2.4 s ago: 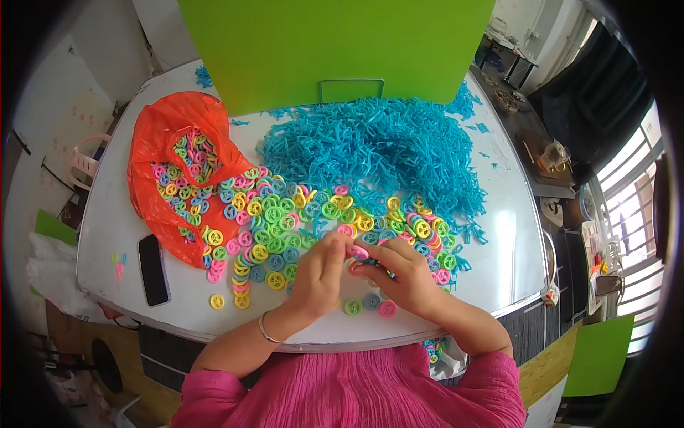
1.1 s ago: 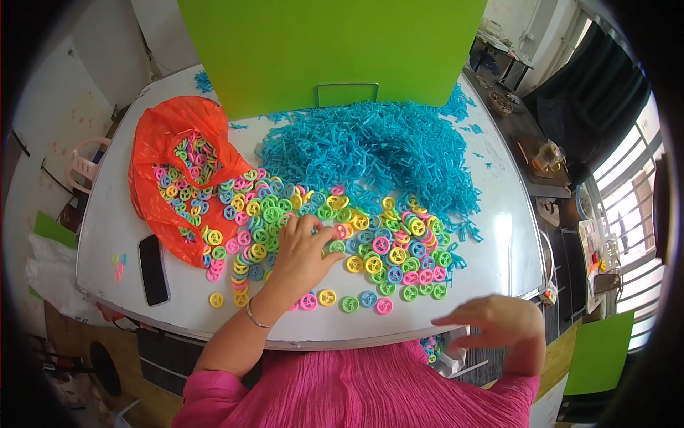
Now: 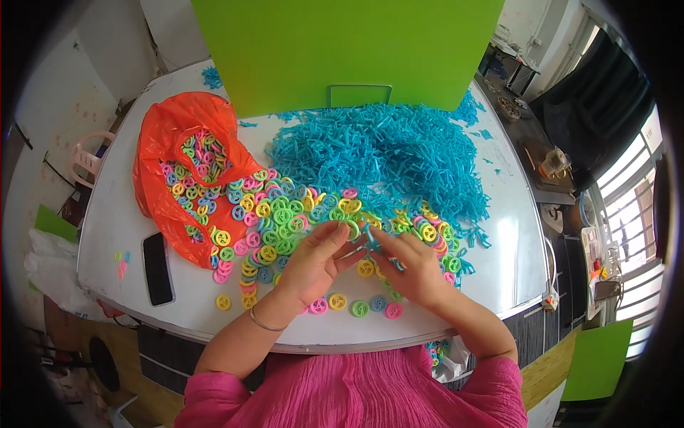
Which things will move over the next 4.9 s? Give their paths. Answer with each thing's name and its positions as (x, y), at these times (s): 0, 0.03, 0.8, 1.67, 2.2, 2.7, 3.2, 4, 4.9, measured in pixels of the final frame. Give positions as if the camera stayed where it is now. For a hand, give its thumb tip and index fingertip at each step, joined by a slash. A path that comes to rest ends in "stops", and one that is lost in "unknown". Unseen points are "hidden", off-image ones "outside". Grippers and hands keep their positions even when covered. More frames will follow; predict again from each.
green plastic wheel: (351, 230) (351, 230) (357, 249) (361, 260) (364, 260) (365, 259) (369, 256) (364, 254) (357, 228)
blue plastic clip: (370, 240) (369, 241) (381, 262) (374, 260) (376, 253) (377, 255) hidden hidden (393, 237)
left hand: (342, 229)/(349, 226) (342, 230)/(349, 227) (350, 237)/(358, 253) (355, 251)/(358, 272) (355, 252)/(363, 272) (355, 253)/(368, 273) (360, 251)/(367, 272) (370, 256)/(374, 257) (352, 229)/(353, 221)
right hand: (380, 254)/(380, 224) (376, 258)/(376, 229) (382, 264)/(377, 258) (371, 267)/(378, 263) (375, 258)/(382, 261) (376, 250)/(382, 255) (378, 249)/(383, 252) (380, 269)/(378, 239) (387, 242)/(386, 234)

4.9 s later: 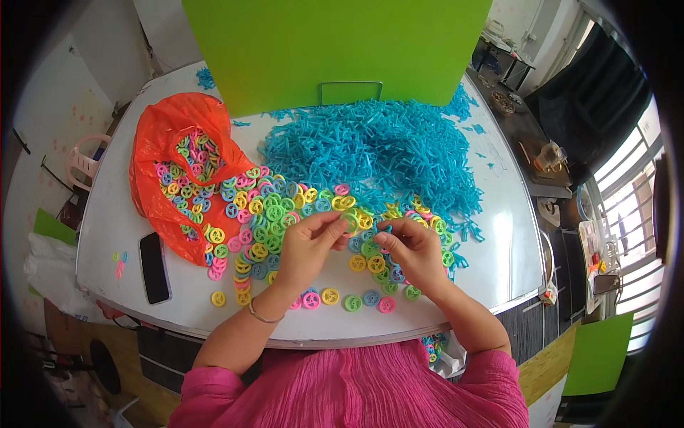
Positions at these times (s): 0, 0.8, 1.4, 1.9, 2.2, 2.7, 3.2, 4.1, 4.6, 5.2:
green plastic wheel: (348, 223) (362, 242) (365, 247) (369, 244) (363, 243) hidden hidden hidden hidden hidden
blue plastic clip: (385, 231) (374, 248) (376, 250) (379, 247) (374, 243) hidden hidden hidden hidden hidden
green plastic wheel: hidden hidden hidden hidden hidden (303, 241) (331, 225) (348, 228) (355, 232) (359, 242)
left hand: (344, 224)/(345, 217) (352, 241)/(356, 237) (356, 248)/(359, 239) (355, 244)/(362, 235) (348, 229)/(359, 232) (309, 246)/(306, 235) (324, 229)/(318, 228) (339, 227)/(352, 227) (348, 236)/(350, 234) (354, 245)/(348, 249)
right hand: (379, 237)/(379, 229) (368, 256)/(365, 252) (374, 261)/(374, 241) (376, 256)/(374, 238) (382, 251)/(378, 234) (468, 354)/(457, 336) (406, 205)/(405, 194) (374, 249)/(377, 236) (374, 242)/(370, 228) (363, 256)/(363, 245)

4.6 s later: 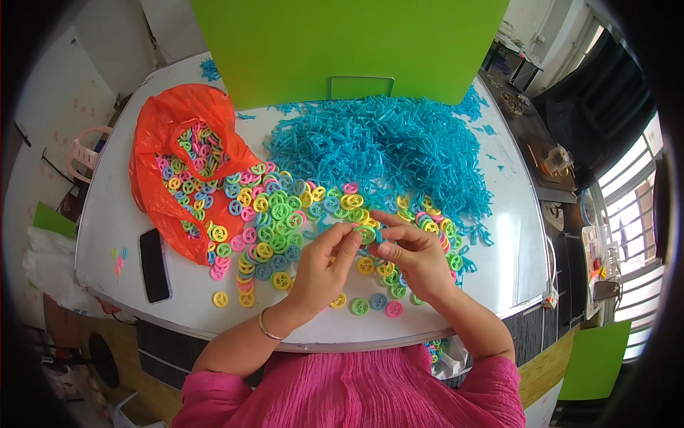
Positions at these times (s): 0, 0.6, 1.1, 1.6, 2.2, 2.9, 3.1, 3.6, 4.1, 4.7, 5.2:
green plastic wheel: (364, 234) (368, 245) (368, 242) (363, 235) (365, 237) (365, 248) (365, 237) (370, 256) hidden hidden hidden
blue plastic clip: (379, 236) (377, 252) (375, 247) (369, 246) (375, 243) (370, 252) (385, 247) (378, 259) (405, 246) (371, 251) (379, 253)
green plastic wheel: hidden hidden hidden hidden hidden hidden hidden hidden (307, 218) (365, 253) (353, 239)
left hand: (357, 239)/(359, 236) (364, 249)/(357, 252) (361, 244)/(358, 254) (354, 236)/(361, 240) (354, 238)/(362, 246) (355, 251)/(358, 245) (360, 242)/(362, 241) (360, 247)/(370, 257) (308, 221)/(298, 212) (359, 243)/(371, 258) (345, 232)/(354, 245)
right hand: (384, 245)/(380, 230) (372, 259)/(372, 248) (378, 251)/(370, 251) (366, 255)/(364, 242) (380, 248)/(376, 239) (382, 258)/(386, 246) (385, 255)/(381, 231) (388, 276)/(383, 262) (414, 241)/(402, 239) (377, 249)/(372, 240) (383, 257)/(376, 232)

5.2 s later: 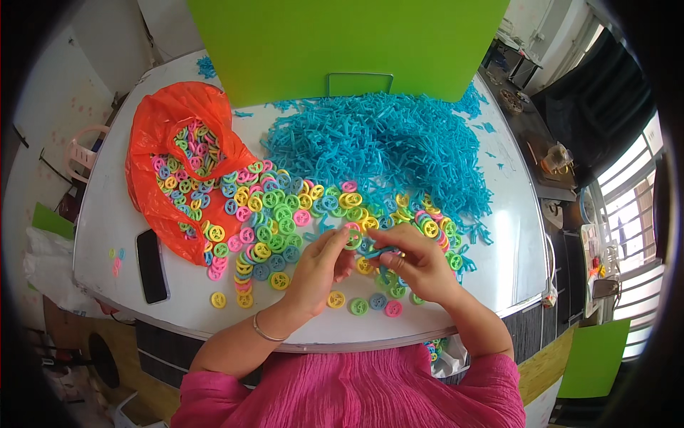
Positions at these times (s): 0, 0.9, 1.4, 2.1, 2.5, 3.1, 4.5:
blue plastic clip: (378, 253) (377, 253) (378, 252) (371, 258) (378, 260) (372, 266) hidden
green plastic wheel: (352, 239) (369, 246) (370, 251) (364, 254) (370, 256) (371, 262) (363, 262)
left hand: (343, 232)/(353, 244) (360, 243)/(365, 258) (356, 245)/(364, 261) (352, 244)/(362, 258) (359, 249)/(367, 273) (357, 254)/(367, 278) (355, 249)/(356, 283)
right hand: (383, 257)/(375, 232) (380, 261)/(384, 248) (380, 260)/(383, 250) (376, 264)/(379, 254) (386, 260)/(381, 252) (378, 271)/(368, 252) (373, 262)/(366, 252)

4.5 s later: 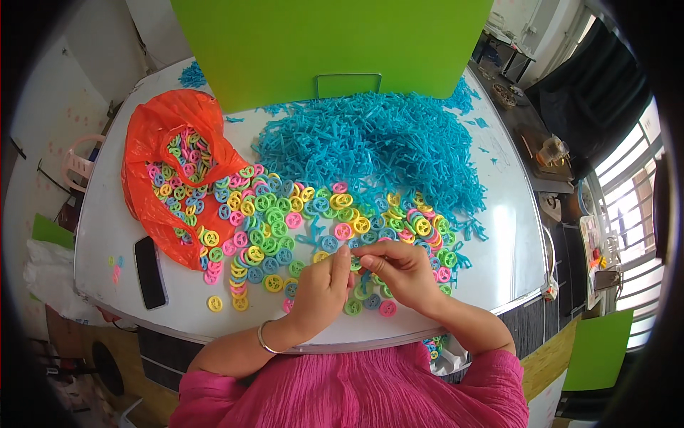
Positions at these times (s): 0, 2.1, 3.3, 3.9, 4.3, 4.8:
green plastic wheel: hidden (317, 220) (351, 238) (346, 231) (340, 227) (353, 241)
blue plastic clip: hidden (350, 182) (368, 226) (369, 232) (357, 247) (358, 249)
left hand: (346, 250)/(348, 284) (315, 218)/(309, 212) (341, 233)/(352, 229) (340, 233)/(345, 230) (334, 232)/(341, 228) (339, 237)/(349, 240)
right hand: (364, 262)/(358, 252) (356, 187)/(374, 189) (371, 231)/(365, 232) (374, 240)/(377, 236) (361, 260)/(360, 230) (370, 249)/(366, 242)

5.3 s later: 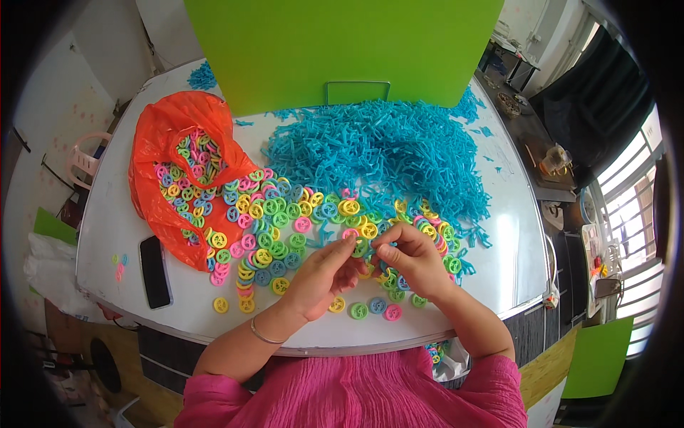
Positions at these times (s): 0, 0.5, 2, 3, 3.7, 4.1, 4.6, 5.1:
left hand: (348, 240)/(362, 253) (354, 246)/(368, 253) (349, 249)/(359, 263) (354, 247)/(357, 259) (356, 248)/(362, 260) (358, 246)/(361, 252) (356, 247)/(347, 265) (352, 243)/(346, 262)
right hand: (382, 249)/(378, 249) (380, 248)/(380, 249) (371, 249)/(373, 252) (368, 255)/(367, 246) (369, 259)/(369, 253) (373, 253)/(373, 244) (370, 256)/(368, 247) (371, 263)/(371, 250)

